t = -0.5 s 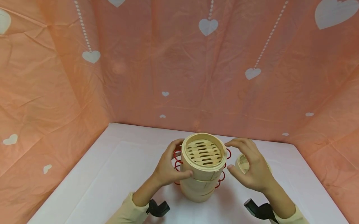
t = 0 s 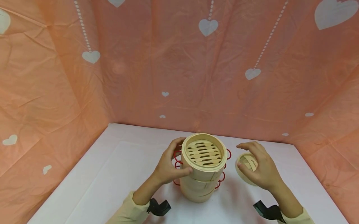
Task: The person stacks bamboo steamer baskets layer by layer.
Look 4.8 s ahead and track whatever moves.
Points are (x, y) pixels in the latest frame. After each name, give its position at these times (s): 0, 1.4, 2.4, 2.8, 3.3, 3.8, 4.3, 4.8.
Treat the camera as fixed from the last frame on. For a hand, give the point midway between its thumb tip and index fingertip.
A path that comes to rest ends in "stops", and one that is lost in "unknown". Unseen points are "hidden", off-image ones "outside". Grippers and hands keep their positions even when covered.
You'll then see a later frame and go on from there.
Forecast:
right hand: (236, 156) (243, 169) (245, 176) (245, 177) (246, 179) (246, 179) (246, 177) (249, 174)

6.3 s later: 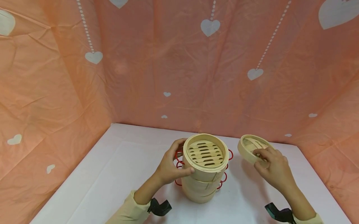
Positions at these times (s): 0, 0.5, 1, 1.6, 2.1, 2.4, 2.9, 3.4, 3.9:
round bamboo steamer lid: (256, 149) (254, 143) (250, 137) (239, 133) (228, 134) (221, 136) (212, 140) (208, 144) (207, 145)
right hand: (254, 159) (253, 154) (249, 150) (240, 148) (229, 152) (224, 154) (216, 158) (212, 161) (212, 164)

